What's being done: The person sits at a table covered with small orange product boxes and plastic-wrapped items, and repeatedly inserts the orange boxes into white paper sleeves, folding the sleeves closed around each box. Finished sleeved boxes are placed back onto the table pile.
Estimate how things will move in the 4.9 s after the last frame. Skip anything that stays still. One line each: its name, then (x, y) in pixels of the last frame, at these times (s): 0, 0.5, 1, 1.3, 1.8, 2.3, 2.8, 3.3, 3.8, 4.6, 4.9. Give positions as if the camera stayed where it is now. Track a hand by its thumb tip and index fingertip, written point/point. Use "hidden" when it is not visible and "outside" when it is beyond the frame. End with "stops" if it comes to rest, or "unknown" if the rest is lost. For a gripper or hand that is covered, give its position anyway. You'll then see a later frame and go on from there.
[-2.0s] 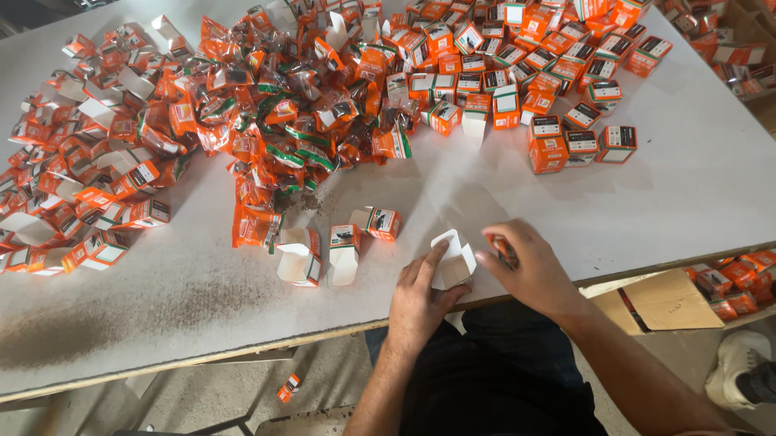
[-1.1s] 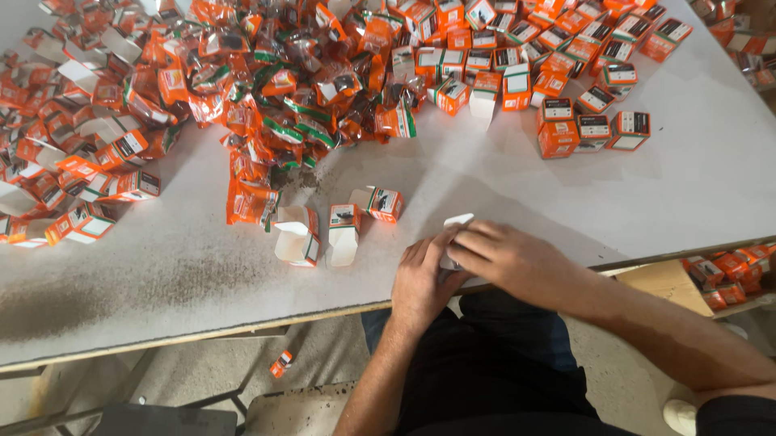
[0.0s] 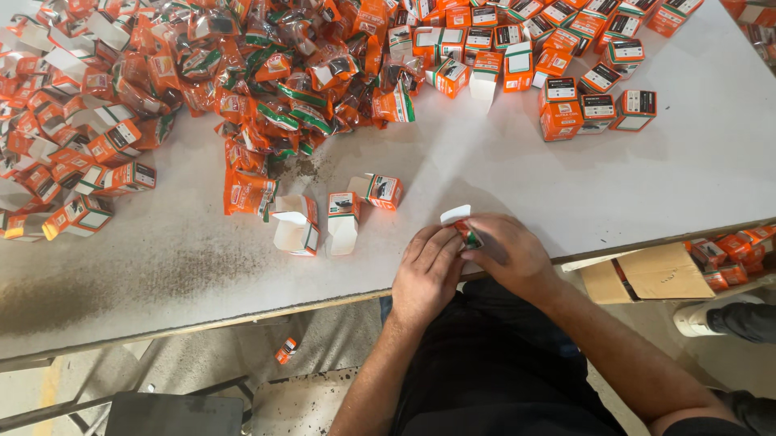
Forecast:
small orange carton: (461, 230) (457, 226) (457, 227) (460, 247) (461, 245) (480, 211) (543, 132) stops
small orange carton: (380, 190) (380, 190) (380, 190) (380, 190) (380, 190) (380, 190) (397, 193) (416, 196) (454, 246) (454, 224) (442, 221)
orange plastic-wrapped item: (393, 105) (393, 105) (393, 105) (393, 105) (393, 105) (393, 105) (453, 140) (518, 213) (486, 233) (509, 212) (449, 211)
left hand: (462, 254)/(460, 232) (460, 255)/(450, 242) (462, 252)/(454, 234) (457, 256)/(443, 241) (464, 265)/(456, 244) (452, 233)/(468, 205) (487, 136)/(473, 94) (399, 215)/(397, 196) (462, 274)/(460, 237) (450, 254)/(442, 209) (451, 256)/(438, 203)
right hand: (467, 255)/(470, 221) (466, 250)/(452, 226) (467, 239)/(478, 194) (476, 255)/(457, 239) (470, 256)/(462, 242) (495, 231)/(483, 214) (467, 198)/(492, 134) (507, 196)/(510, 201) (468, 234)/(470, 218) (502, 230)/(524, 198) (476, 252)/(446, 234)

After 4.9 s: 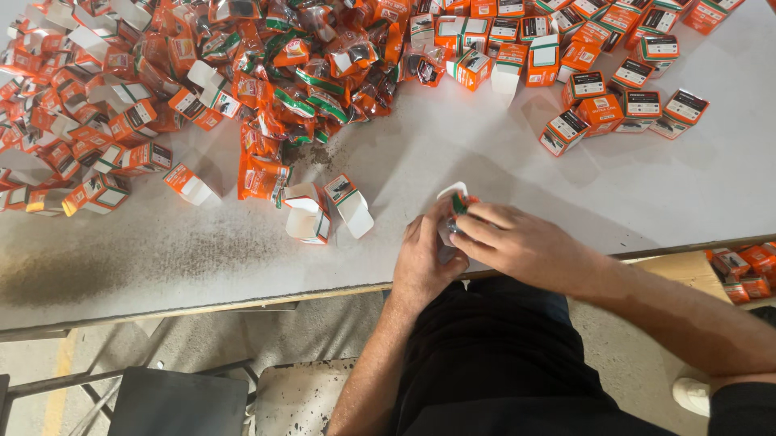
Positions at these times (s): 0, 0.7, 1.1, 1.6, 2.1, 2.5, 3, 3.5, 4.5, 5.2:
small orange carton: (452, 218) (461, 216) (473, 214) (464, 217) (475, 231) (465, 232) (467, 228) (537, 151) (548, 144) (548, 144)
small orange carton: (349, 205) (349, 205) (349, 205) (349, 205) (349, 205) (349, 205) (349, 205) (349, 205) (370, 204) (486, 215)
orange plastic-wrapped item: (460, 208) (463, 222) (471, 219) hidden hidden hidden hidden hidden hidden hidden
left hand: (459, 255)/(448, 200) (465, 254)/(455, 215) (469, 248)/(459, 219) (469, 244)/(466, 227) (471, 249)/(455, 240) (468, 247)/(447, 228) (465, 247)/(448, 225) (402, 52)/(401, 37) (349, 192)/(368, 176) (465, 240)/(461, 219)
right hand: (486, 252)/(455, 232) (472, 237)/(467, 217) (473, 240)/(466, 215) (477, 241)/(473, 207) (478, 241)/(479, 205) (473, 244)/(468, 230) (474, 246)/(469, 234) (526, 190)/(526, 166) (512, 218)/(502, 204) (498, 212)/(497, 199)

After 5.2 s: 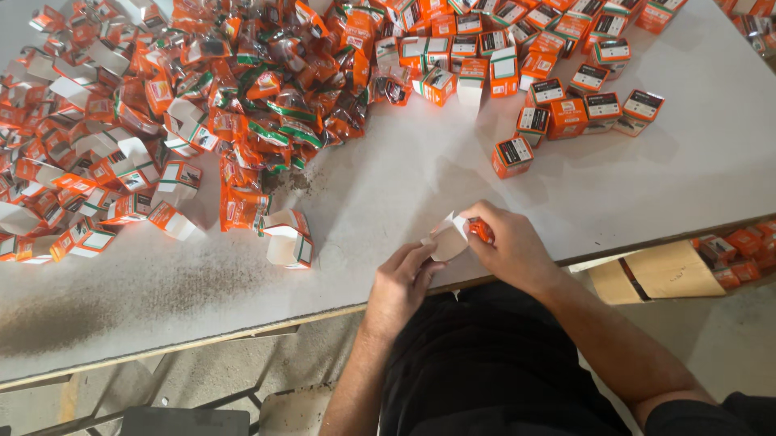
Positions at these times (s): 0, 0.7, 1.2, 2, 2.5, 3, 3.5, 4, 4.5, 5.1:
small orange carton: (446, 239) (445, 235) (442, 231) (449, 242) (447, 231) (451, 234) (449, 244) (452, 245) (493, 163) (493, 163)
orange plastic-wrapped item: (480, 230) (503, 245) (446, 240) (451, 245) hidden hidden hidden hidden hidden hidden
orange plastic-wrapped item: (344, 121) (344, 121) (344, 121) (344, 121) (344, 121) (344, 121) (344, 121) (344, 121) (362, 120) (448, 246)
left hand: (436, 262)/(430, 241) (453, 260)/(437, 220) (454, 262)/(436, 216) (460, 262)/(442, 231) (449, 258)/(439, 234) (451, 257)/(445, 243) (450, 259)/(427, 242) (446, 266)/(448, 253) (367, 106)/(375, 88) (409, 259)/(404, 245)
right hand: (466, 230)/(465, 217) (482, 264)/(499, 220) (457, 251)/(444, 227) (458, 239)/(457, 224) (454, 237)/(447, 226) (460, 249)/(450, 236) (454, 251)/(448, 232) (460, 265)/(457, 250) (476, 222)/(473, 201) (444, 255)/(438, 216)

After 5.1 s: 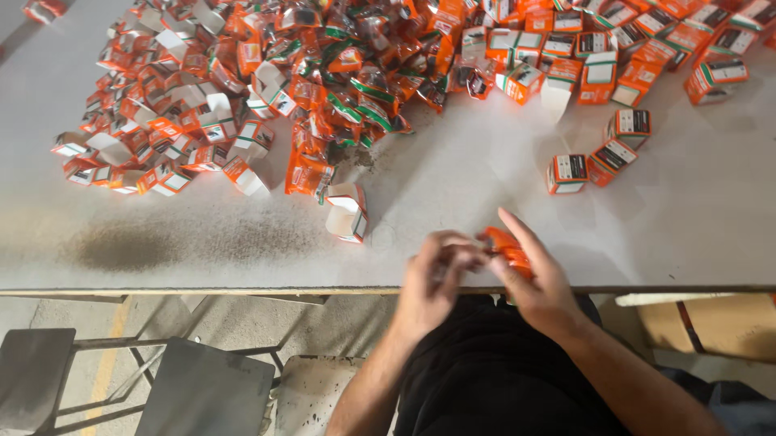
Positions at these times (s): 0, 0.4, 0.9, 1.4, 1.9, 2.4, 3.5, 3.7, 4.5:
small orange carton: (346, 223) (388, 219) (512, 242) (504, 229) (497, 227) (503, 232) (502, 231) (510, 241) (506, 250)
orange plastic-wrapped item: (503, 252) (555, 251) (544, 231) (551, 242) (528, 241) (505, 240) (505, 236) hidden hidden
left hand: (460, 258)/(458, 242) (385, 241)/(377, 227) (487, 262)/(488, 250) (499, 254)/(492, 216) (502, 259)/(496, 217) (507, 255)/(495, 225) (503, 261)/(499, 242) (505, 265)/(493, 249) (503, 267)/(500, 248)
right hand: (499, 260)/(498, 218) (543, 240)/(535, 253) (524, 230)/(535, 218) (539, 266)/(546, 236) (515, 262)/(500, 234) (512, 245)/(505, 227) (514, 251)/(511, 228) (511, 246)/(518, 216) (511, 267)/(511, 252)

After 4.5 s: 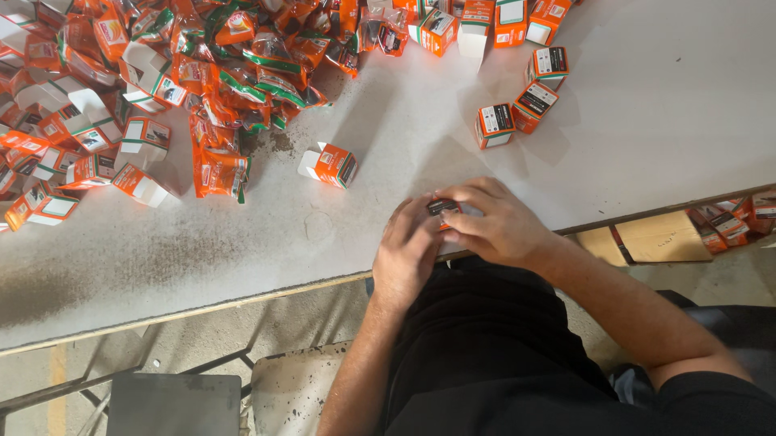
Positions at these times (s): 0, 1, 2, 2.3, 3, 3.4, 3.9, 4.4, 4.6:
small orange carton: (444, 217) (555, 63) stops
small orange carton: (474, 27) (473, 25) (426, 130) (440, 140) (428, 211) (433, 216) (429, 210) stops
orange plastic-wrapped item: (221, 173) (221, 173) (266, 195) (487, 174) (463, 211) (465, 203) (486, 195) (435, 208) (436, 208)
left hand: (443, 236)/(436, 218) (435, 230)/(418, 204) (275, 165)/(253, 155) (483, 260)/(452, 194) (414, 213)/(410, 201) (436, 240)/(414, 228) (446, 235)/(416, 188) (438, 239)/(421, 187) (450, 236)/(424, 195)
right hand: (450, 235)/(447, 219) (411, 34)/outside (405, 203)/(403, 133) (479, 195)/(492, 148) (442, 221)/(462, 212) (447, 198)/(454, 194) (475, 222)/(474, 182) (450, 246)/(430, 225) (445, 224)/(437, 210)

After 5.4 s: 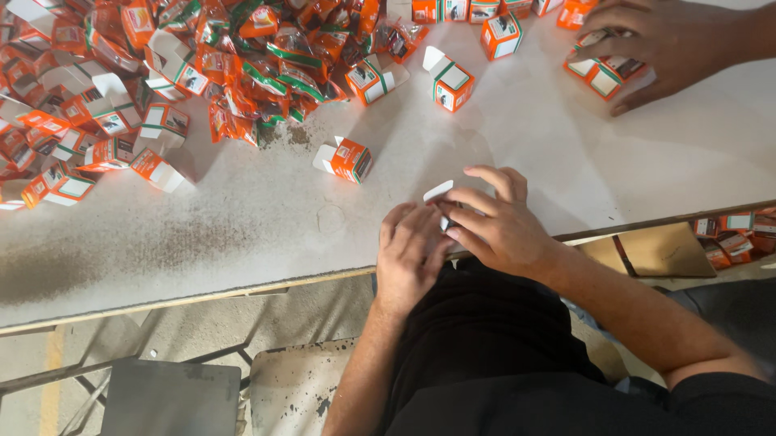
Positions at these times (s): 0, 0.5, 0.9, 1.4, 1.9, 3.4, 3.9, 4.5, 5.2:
small orange carton: (346, 160) (346, 160) (346, 160) (346, 160) (346, 160) (439, 205) (462, 206) (458, 206) (451, 202)
small orange carton: (443, 208) (449, 206) (449, 223) (449, 217) (522, 127) (600, 23) stops
orange plastic-wrapped item: hidden hidden hidden hidden hidden hidden (494, 198) (523, 191) (460, 206)
left hand: (448, 242)/(435, 212) (452, 237)/(450, 213) (448, 240)/(429, 224) (448, 242)/(443, 222) (331, 127)/(345, 99) (421, 241)/(440, 220) (438, 233)/(440, 220) (458, 234)/(445, 192) (456, 238)/(455, 203)
right hand: (454, 231)/(447, 208) (461, 232)/(452, 207) (460, 235)/(448, 211) (457, 233)/(448, 224) (525, 166)/(521, 135) (486, 238)/(480, 217) (473, 192)/(479, 182) (512, 214)/(521, 169) (460, 245)/(458, 225)

